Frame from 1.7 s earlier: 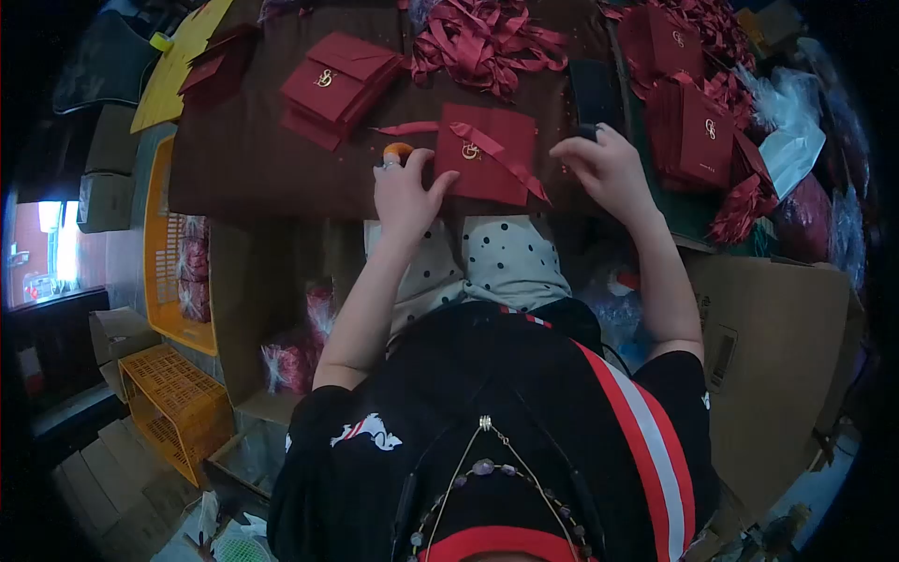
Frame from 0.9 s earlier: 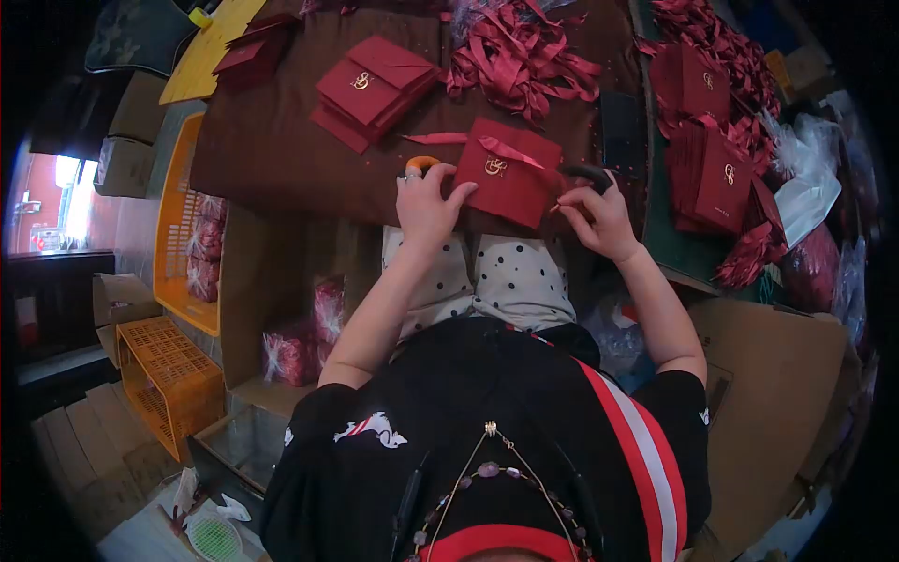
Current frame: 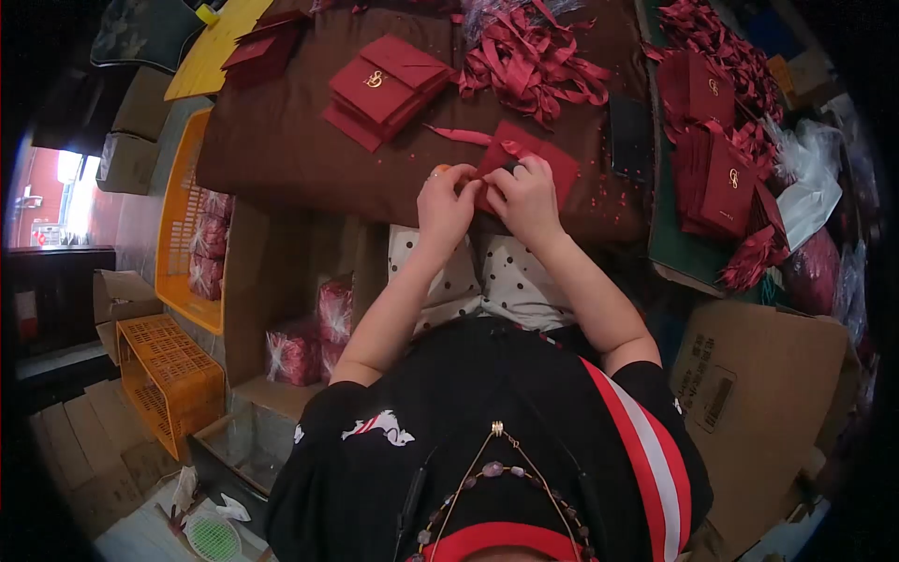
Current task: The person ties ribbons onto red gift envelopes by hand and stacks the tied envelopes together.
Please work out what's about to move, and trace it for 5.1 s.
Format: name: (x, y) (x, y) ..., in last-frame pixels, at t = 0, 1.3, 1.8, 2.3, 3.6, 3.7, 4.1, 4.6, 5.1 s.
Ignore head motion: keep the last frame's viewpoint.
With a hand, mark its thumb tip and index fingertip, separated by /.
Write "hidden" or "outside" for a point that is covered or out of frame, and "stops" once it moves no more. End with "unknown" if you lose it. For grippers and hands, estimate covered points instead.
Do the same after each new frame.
red gift envelope with gold logo: (531, 162) (521, 167) (527, 164) (514, 193) (516, 193) (516, 193) (514, 190) (507, 192) (506, 195)
red satin ribbon: (506, 146) (494, 142) (484, 163) (457, 161) (418, 163) (419, 163) (416, 164) (415, 179) (418, 179)
red satin ribbon: hidden hidden hidden hidden (663, 84) (667, 120) (555, 165) (496, 166) (487, 170)
left hand: (478, 185)/(473, 174) (467, 184)/(467, 173) (393, 172)/(393, 171) (405, 148)/(399, 128) (499, 197)/(475, 172) (499, 198)/(475, 172) (494, 196)/(463, 161) (494, 187)/(464, 158) (492, 188)/(470, 158)
right hand: (492, 187)/(494, 178) (486, 188)/(490, 179) (515, 215)/(538, 169) (533, 164)/(539, 152) (718, 137)/(729, 133) (737, 160)/(745, 160) (528, 154)/(525, 139) (499, 167)/(502, 160) (496, 173)/(498, 163)

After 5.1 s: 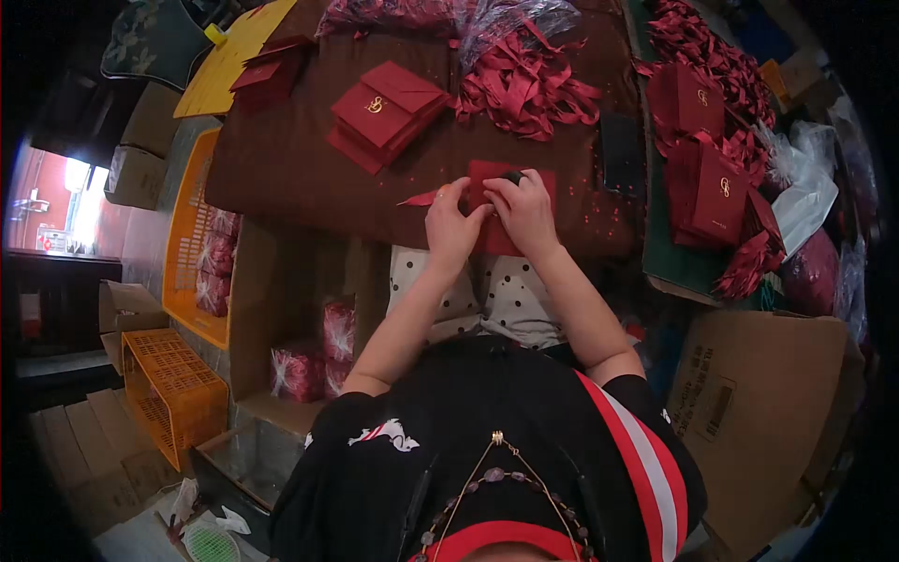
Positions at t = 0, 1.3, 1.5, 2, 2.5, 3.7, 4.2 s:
red gift envelope with gold logo: (500, 215) (502, 220) (500, 221) (498, 223) (505, 215) (528, 202) (528, 202)
red satin ribbon: (417, 201) (417, 202) (417, 203) (417, 209) (463, 247) (466, 152) (466, 152)
red satin ribbon: (482, 191) (477, 191) (477, 186) (474, 187) (489, 167) (507, 177) (505, 173)
left hand: (487, 208)/(465, 180) (485, 206)/(468, 181) (486, 205)/(469, 181) (487, 210)/(469, 182) (476, 191)/(478, 171) (504, 228)/(491, 201) (514, 240)/(489, 202)
right hand: (490, 194)/(491, 184) (488, 191)/(488, 185) (490, 189)/(490, 185) (488, 191)/(487, 186) (496, 182)/(498, 174) (593, 199)/(598, 182) (584, 204)/(584, 197)

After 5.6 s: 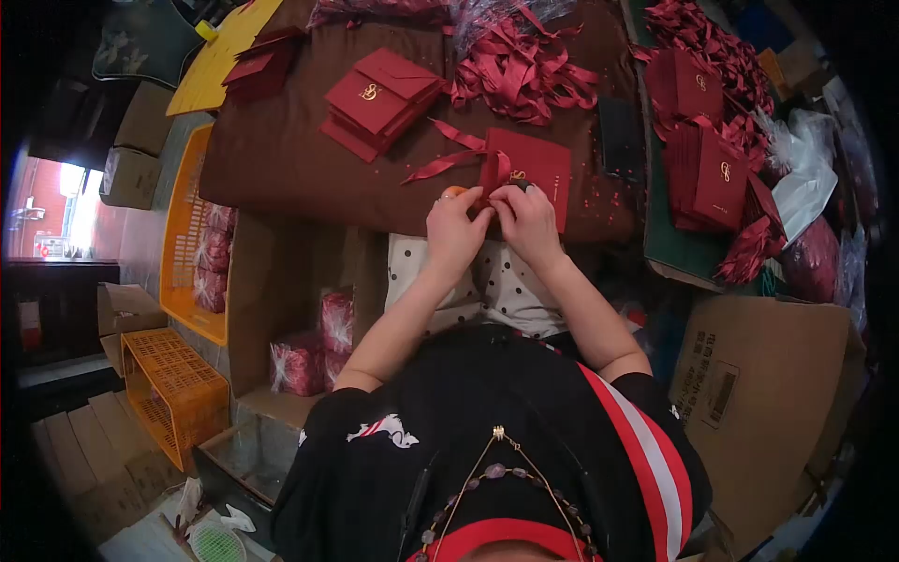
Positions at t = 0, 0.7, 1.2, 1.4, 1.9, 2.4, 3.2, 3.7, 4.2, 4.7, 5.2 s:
red gift envelope with gold logo: (528, 174) (528, 172) (520, 172) (520, 171) (515, 166) (515, 166) (520, 164) (520, 174) (484, 282) stops
red satin ribbon: (458, 136) (457, 136) (450, 139) (450, 139) (443, 140) (444, 141) (445, 143) (455, 137) (401, 248) (414, 244) hidden
red satin ribbon: (493, 164) (491, 162) (485, 163) (485, 164) (479, 163) (480, 163) (489, 159) (484, 171) (456, 217) (428, 264) hidden
red gift envelope with gold logo: (382, 89) (382, 89) (382, 89) (382, 89) (382, 89) (382, 89) (382, 89) (382, 89) (382, 89) (383, 88) (489, 180)
left hand: (489, 209)/(477, 188) (489, 210)/(481, 189) (484, 212)/(478, 191) (485, 211)/(478, 190) (485, 214)/(474, 191) (487, 217)/(481, 194) (480, 195)/(476, 187) (402, 196)/(399, 188) (471, 270)/(468, 256) (399, 130)/(375, 102) (457, 224)/(471, 197)
right hand: (497, 203)/(498, 198) (498, 197)/(501, 192) (493, 197)/(495, 192) (495, 196)/(495, 192) (492, 197)/(498, 187) (492, 200)/(491, 196) (493, 204)/(507, 175) (500, 226)/(504, 182) (557, 145)/(556, 137) (553, 135)/(550, 123) (685, 199)/(687, 175)

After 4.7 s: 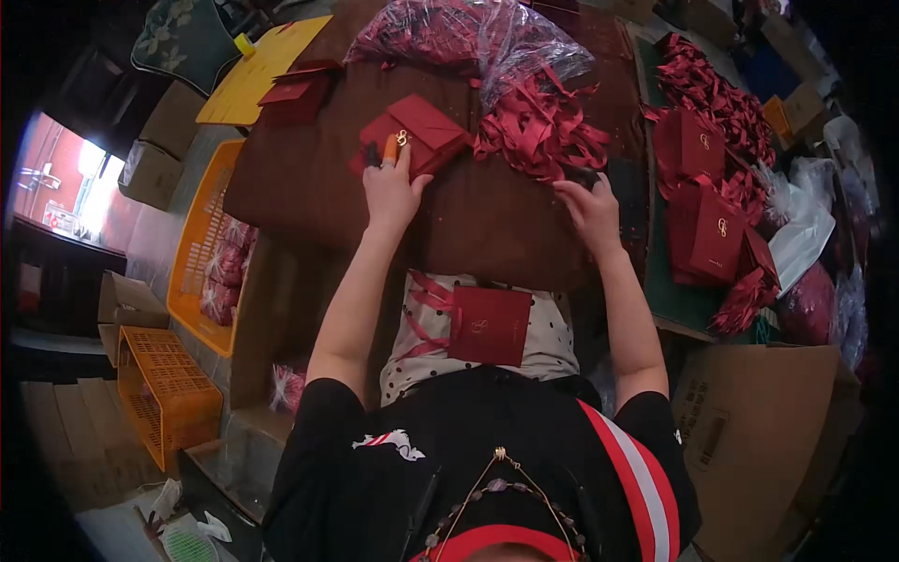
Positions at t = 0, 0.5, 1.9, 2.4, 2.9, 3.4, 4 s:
red gift envelope with gold logo: (413, 135) (503, 232) (518, 236) (508, 246) (513, 251) (523, 245) (529, 241)
red satin ribbon: hidden (633, 228) (496, 200) (495, 203) (495, 208) (489, 213) (518, 215)
left hand: (424, 177)/(405, 147) (471, 270)/(486, 246) (489, 231)/(479, 207) (494, 236)/(487, 210) (484, 222)/(483, 205) (434, 204)/(433, 203) (505, 264)/(501, 239)
right hand: (565, 194)/(563, 183) (677, 256)/(679, 235) (492, 221)/(497, 218) (498, 221)/(503, 218) (500, 222)/(505, 210) (509, 223)/(521, 193) (590, 243)/(598, 229)

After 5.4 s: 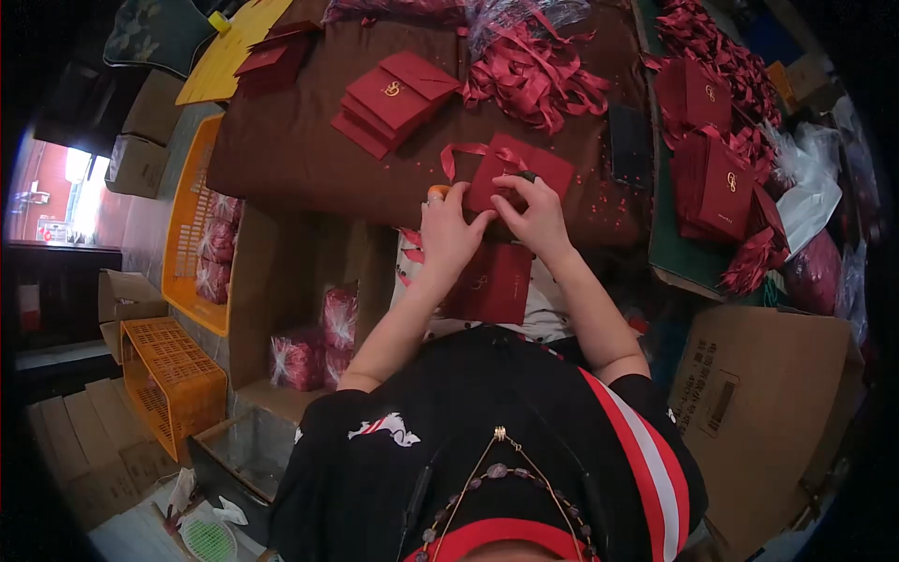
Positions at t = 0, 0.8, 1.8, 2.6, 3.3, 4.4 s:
red gift envelope with gold logo: (521, 177) (528, 173) (531, 176) (527, 182) (513, 198) (512, 200)
red satin ribbon: (501, 152) (503, 151) (501, 153) (490, 172) (435, 161) (437, 161)
left hand: (488, 213)/(463, 184) (487, 205)/(470, 184) (472, 196)/(475, 181) (414, 198)/(411, 197) (489, 199)/(474, 174) (496, 198)/(468, 168)
right hand: (501, 197)/(499, 182) (499, 193)/(498, 182) (496, 192)/(498, 188) (509, 221)/(513, 186) (556, 148)/(545, 130) (504, 174)/(505, 166)

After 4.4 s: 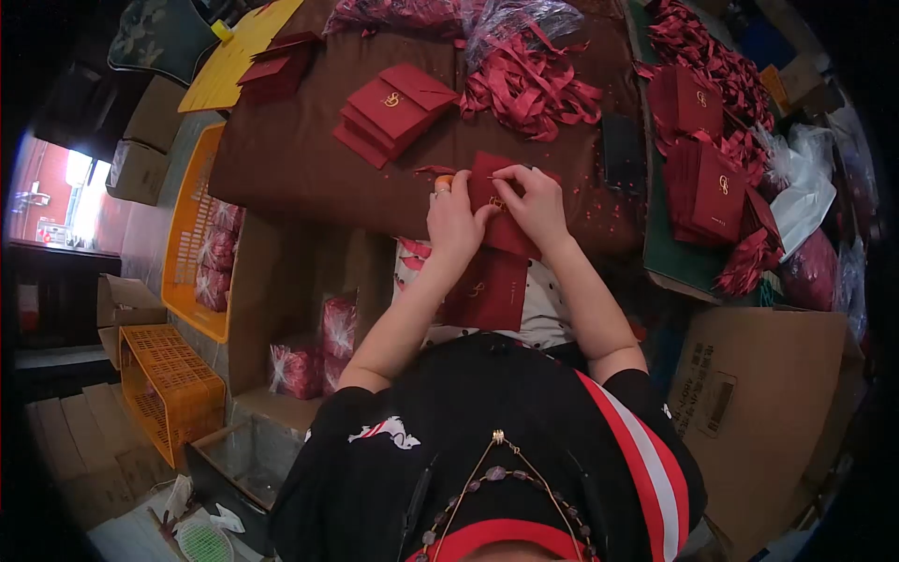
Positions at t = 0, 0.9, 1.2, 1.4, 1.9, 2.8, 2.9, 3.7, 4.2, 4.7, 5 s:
red gift envelope with gold logo: (508, 208) (509, 215) (514, 213) (517, 210) (517, 198) (522, 192) (520, 192) (530, 178) stops
red satin ribbon: (435, 170) (431, 182) (440, 163) (446, 161) (460, 155) (457, 153) (458, 152) (466, 149) stops
left hand: (493, 206)/(465, 177) (483, 201)/(473, 174) (476, 196)/(475, 178) (483, 184)/(483, 174) (412, 174)/(404, 159) (493, 217)/(483, 193) (493, 215)/(482, 190) (493, 219)/(478, 200) (489, 213)/(483, 195) (483, 216)/(483, 198) (479, 202)/(477, 187)
right hand: (500, 183)/(501, 174) (492, 190)/(495, 185) (493, 193)/(500, 185) (498, 189)/(502, 182) (499, 184)/(506, 164) (590, 208)/(573, 201) (571, 197)/(559, 187) (505, 209)/(508, 203) (498, 210)/(503, 203) (494, 207)/(498, 204) (501, 202)/(500, 197)

